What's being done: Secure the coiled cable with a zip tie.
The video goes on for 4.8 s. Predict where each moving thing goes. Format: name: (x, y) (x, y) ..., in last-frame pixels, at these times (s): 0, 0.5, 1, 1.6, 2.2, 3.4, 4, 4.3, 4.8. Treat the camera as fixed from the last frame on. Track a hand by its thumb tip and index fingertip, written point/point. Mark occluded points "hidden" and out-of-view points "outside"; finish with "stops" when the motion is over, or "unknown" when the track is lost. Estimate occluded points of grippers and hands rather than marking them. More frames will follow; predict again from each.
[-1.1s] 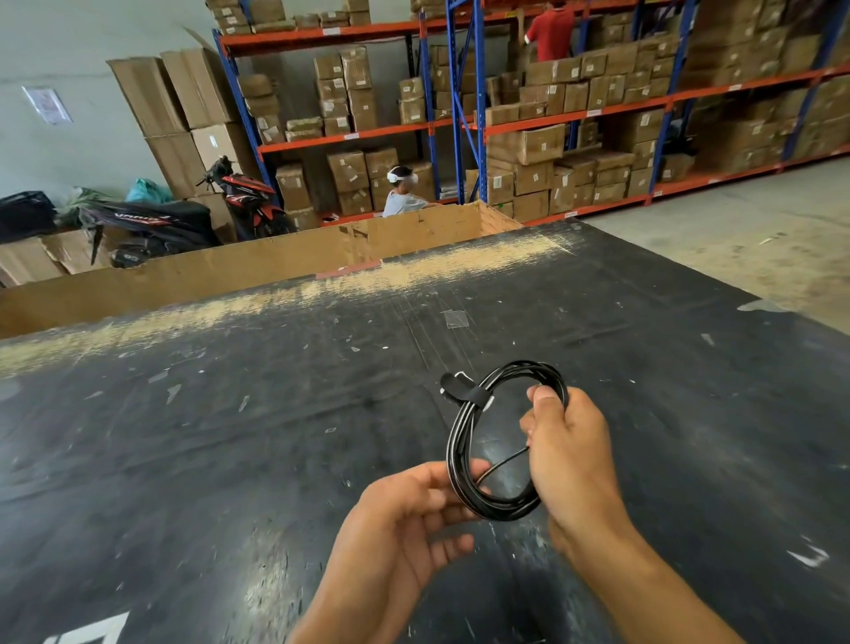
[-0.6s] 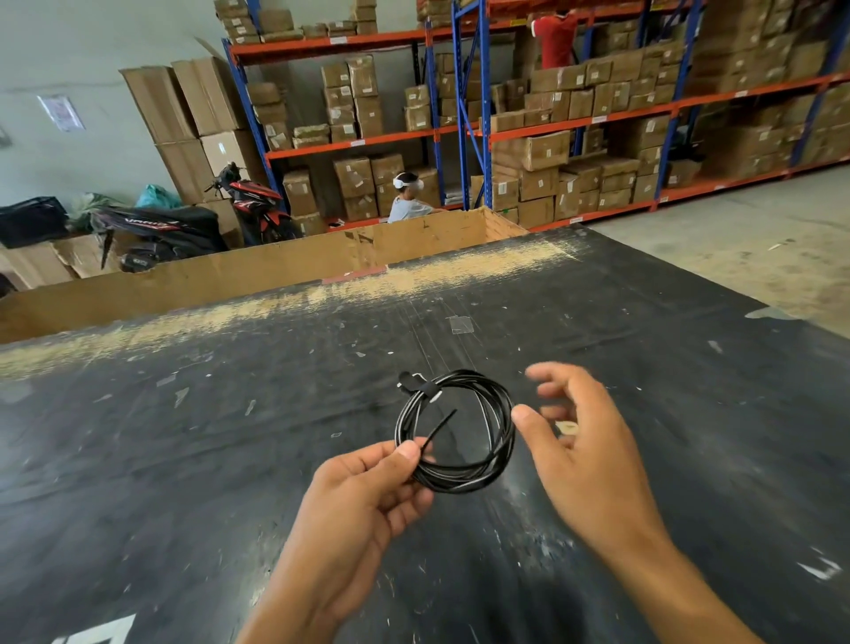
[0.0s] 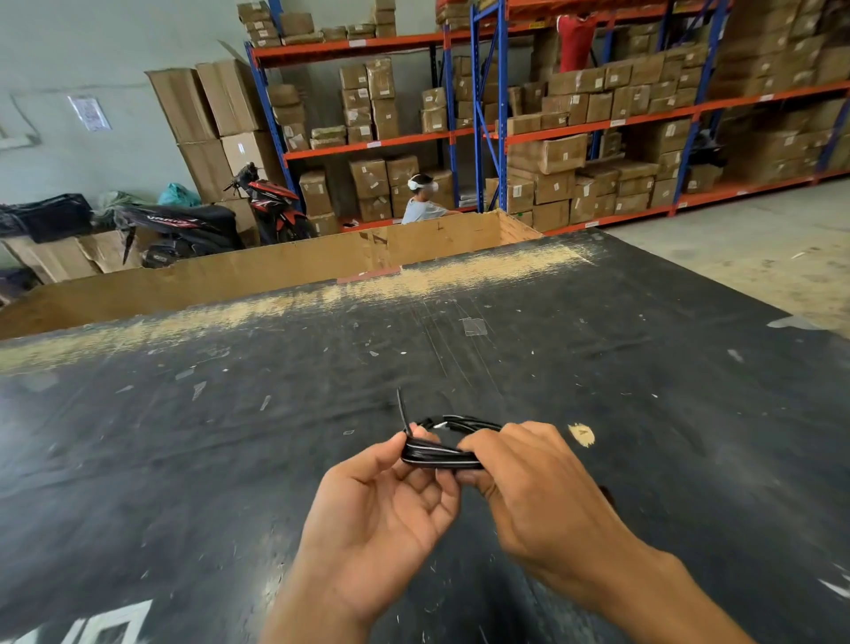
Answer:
coiled black cable with white tag: (458, 445) (498, 470) (494, 503) (505, 538) (480, 524) (526, 499) (529, 499) (538, 512) (550, 493)
black cable tie strap: hidden hidden hidden hidden (608, 511) (531, 450) (524, 441) (533, 449) (545, 432)
left hand: (420, 435)/(438, 429) (427, 414)/(431, 413) (437, 436)/(454, 407) (487, 466)/(493, 509) (444, 452)/(460, 490) (486, 415)/(489, 451) (490, 421)/(480, 463) (508, 430)/(519, 461) (520, 423)/(526, 449)
right hand: (462, 465)/(463, 470) (490, 438)/(515, 461) (519, 445)/(486, 432) (539, 479)/(503, 476) (608, 494)/(625, 489) (541, 460)/(535, 466) (541, 460)/(524, 450) (543, 438)/(534, 445) (548, 433)/(545, 423)

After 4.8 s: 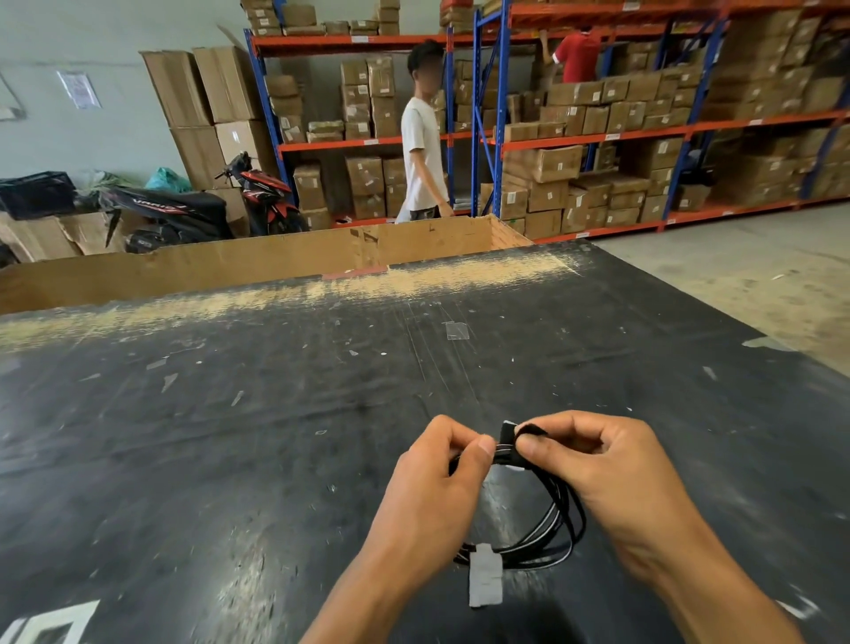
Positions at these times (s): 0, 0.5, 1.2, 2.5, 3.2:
coiled black cable with white tag: (513, 506) (513, 512) (527, 507) (354, 421) (346, 398)
black cable tie strap: (511, 444) (523, 443) (554, 427) (352, 389) (344, 377)
left hand: (487, 433)/(492, 459) (491, 441)/(487, 468) (479, 428)/(488, 455) (320, 427)/(317, 417) (314, 399)/(309, 403)
right hand: (514, 445)/(512, 434) (519, 459)/(527, 429) (521, 418)/(524, 440) (385, 411)/(383, 410) (374, 389)/(379, 392)

